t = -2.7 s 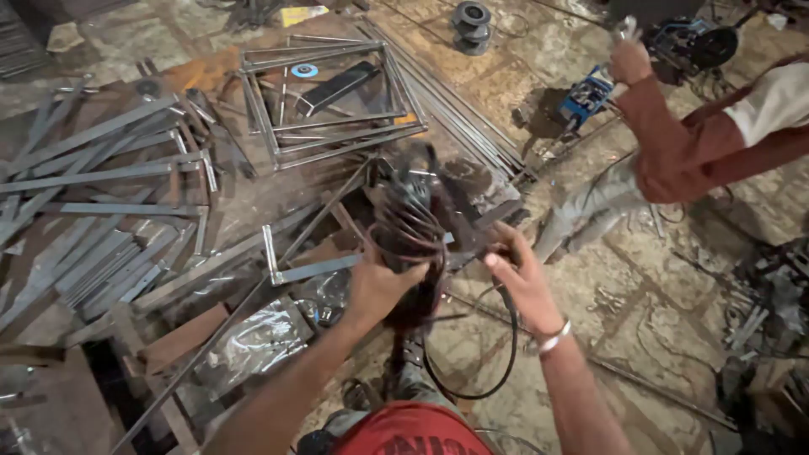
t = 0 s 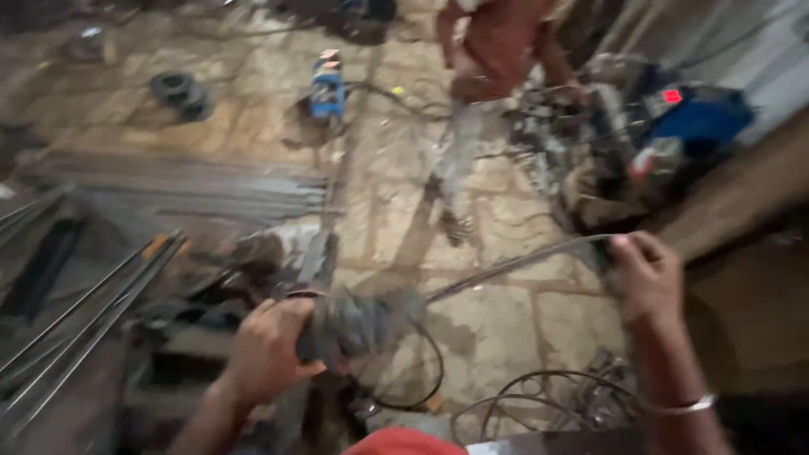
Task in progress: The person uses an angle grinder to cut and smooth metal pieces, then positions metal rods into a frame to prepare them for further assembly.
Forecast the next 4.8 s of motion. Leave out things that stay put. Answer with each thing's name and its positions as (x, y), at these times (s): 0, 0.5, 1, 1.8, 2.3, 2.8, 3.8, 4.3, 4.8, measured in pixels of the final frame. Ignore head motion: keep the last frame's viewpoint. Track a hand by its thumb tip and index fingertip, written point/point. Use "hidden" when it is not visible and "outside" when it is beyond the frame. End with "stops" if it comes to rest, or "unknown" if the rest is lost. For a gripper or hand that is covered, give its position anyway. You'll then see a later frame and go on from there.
teal angle grinder with cord: (339, 329) (212, 273) (364, 276) (355, 318) (263, 259) (320, 275) (279, 269) (281, 325) (271, 230)
left hand: (322, 353)/(307, 300) (240, 289)/(213, 251) (372, 317)/(353, 253) (354, 343)/(361, 288) (316, 261)/(289, 222) (327, 305)/(332, 249) (241, 255)/(260, 242) (307, 327)/(286, 286) (281, 225)/(261, 199)

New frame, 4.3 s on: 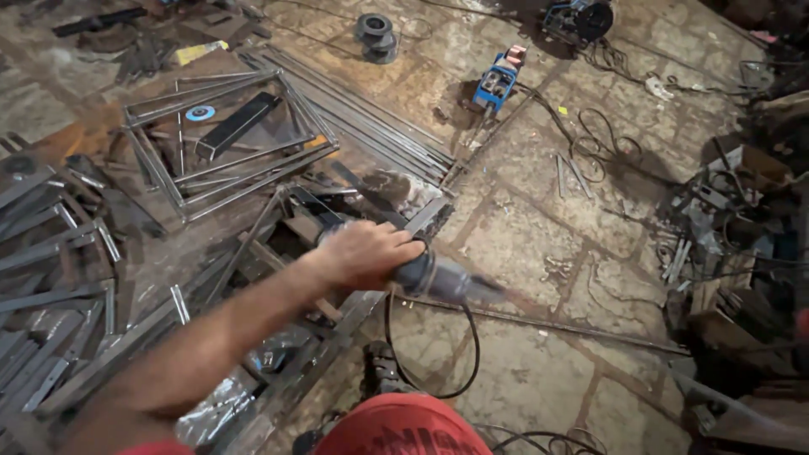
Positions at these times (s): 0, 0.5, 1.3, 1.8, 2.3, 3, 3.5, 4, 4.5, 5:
teal angle grinder with cord: (398, 263) (443, 183) (442, 200) (433, 264) (421, 201) (467, 280) (381, 204) (430, 240) (447, 276) (521, 230)
left hand: (416, 277)/(420, 235) (458, 183)/(447, 155) (451, 199)/(444, 171) (436, 298)/(442, 260) (417, 178)/(420, 186) (470, 308)/(475, 255) (383, 199)/(378, 188) (428, 265)/(446, 216) (472, 310)/(479, 303) (399, 308)/(393, 298)

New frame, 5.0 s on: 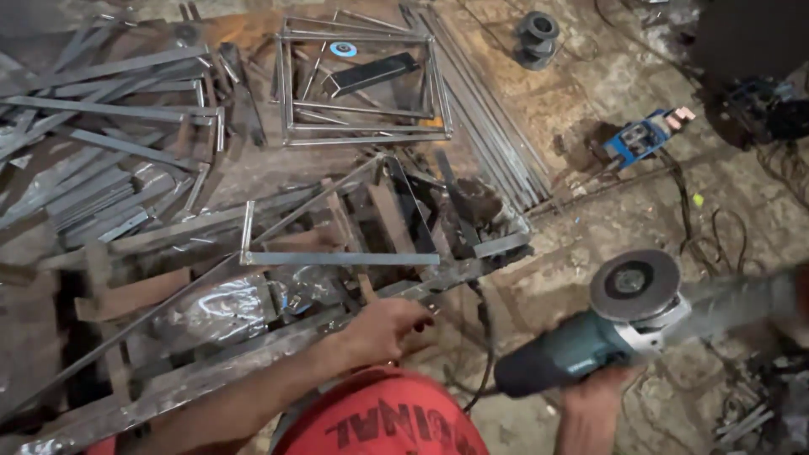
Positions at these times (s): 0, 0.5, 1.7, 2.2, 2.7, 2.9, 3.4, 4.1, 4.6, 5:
teal angle grinder with cord: (594, 339) (515, 273) (480, 289) (505, 346) (516, 324) (530, 305) (523, 289) (515, 312) (516, 341) (513, 335)
L-shaped flat metal bar: (339, 259) (339, 259) (339, 259) (339, 259) (339, 259) (339, 259) (331, 267) (323, 259) (325, 264) (342, 273)
left hand: (432, 345)/(431, 330) (494, 349)/(474, 308) (450, 360)/(446, 323) (357, 330)/(360, 317) (360, 318)/(356, 301) (360, 304)/(351, 287) (370, 277)/(357, 256) (347, 264)/(346, 255) (366, 257)/(346, 261) (374, 270)/(357, 279)
right hand: (624, 348)/(589, 320) (515, 271)/(521, 254) (500, 278)/(484, 266) (540, 357)/(500, 317) (543, 331)/(516, 300) (555, 303)/(527, 283) (541, 285)/(514, 272) (531, 309)/(511, 298) (533, 336)/(516, 321) (537, 332)/(511, 318)

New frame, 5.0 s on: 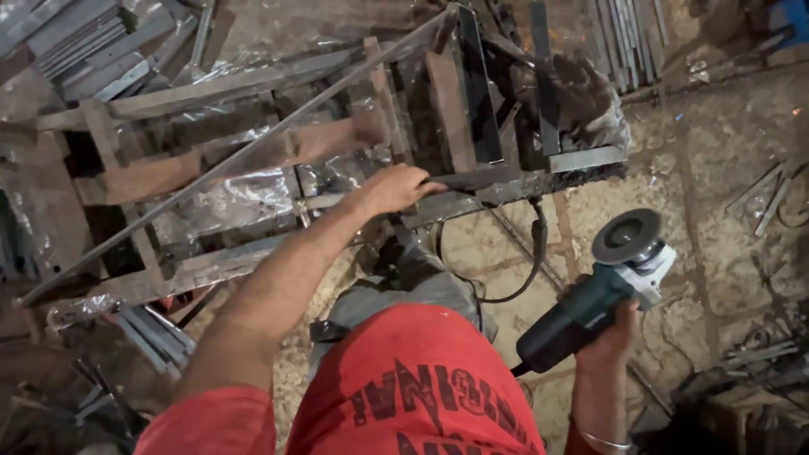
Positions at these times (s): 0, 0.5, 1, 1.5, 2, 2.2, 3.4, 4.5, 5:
teal angle grinder with cord: (599, 297) (558, 253) (548, 238) (546, 224) (544, 227) (545, 232) (538, 238) stops
L-shaped flat metal bar: (404, 190) (407, 191) (408, 189) (413, 183) (416, 183) (416, 182) (422, 181) stops
right hand: (634, 307)/(599, 275) (529, 272)/(591, 247) (517, 251)/(582, 224) (511, 244)/(578, 220) (512, 243)/(579, 223) (515, 249)/(576, 228) (505, 251)/(574, 237) (500, 252)/(570, 239) (504, 260)/(570, 246)

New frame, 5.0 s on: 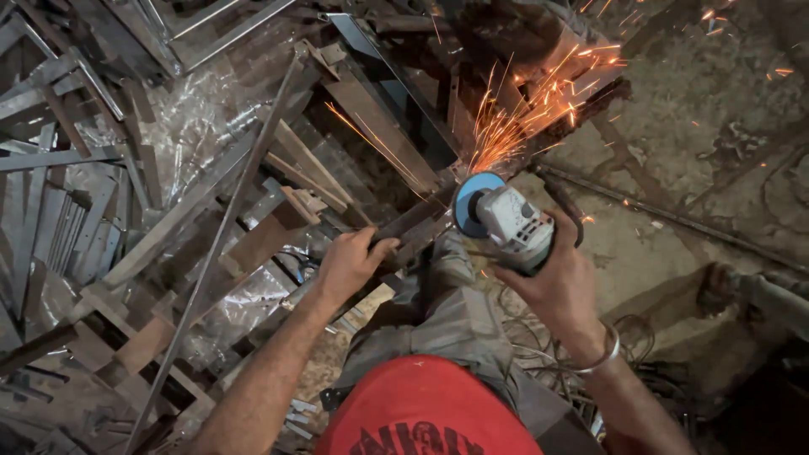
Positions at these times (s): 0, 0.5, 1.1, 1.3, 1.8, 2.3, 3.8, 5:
right hand: (494, 270)/(554, 211) (494, 268)/(560, 212) (494, 268)/(552, 211) (490, 261)/(542, 204) (492, 261)/(546, 201) (500, 277)/(552, 216) (495, 260)/(551, 193) (496, 262)/(551, 193)

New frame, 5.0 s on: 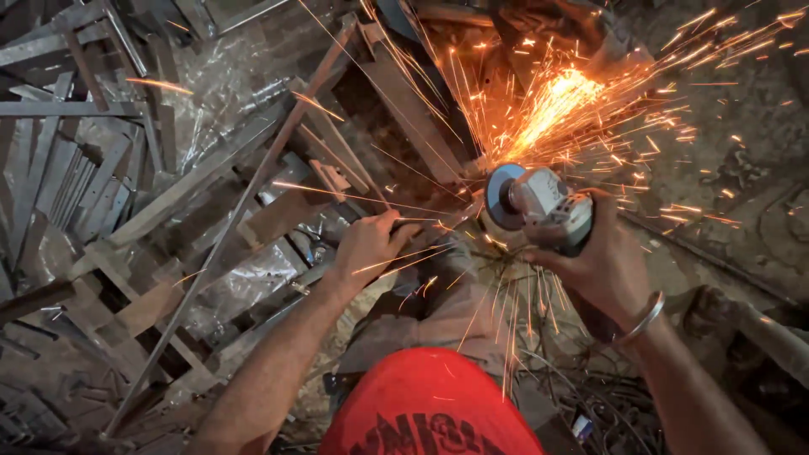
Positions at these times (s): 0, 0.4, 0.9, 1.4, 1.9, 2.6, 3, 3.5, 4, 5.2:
teal angle grinder with cord: (552, 212) (550, 207) (543, 196) (567, 219) (549, 215) (547, 212) (551, 201) (543, 188) (564, 205) (541, 208)
right hand: (526, 257)/(591, 190) (525, 250)/(587, 187) (520, 243)/(582, 176) (542, 261)/(599, 198) (531, 258)/(590, 195) (532, 255)/(588, 195) (523, 247)/(587, 174) (522, 235)/(578, 169) (535, 247)/(588, 186) (517, 254)/(578, 197)

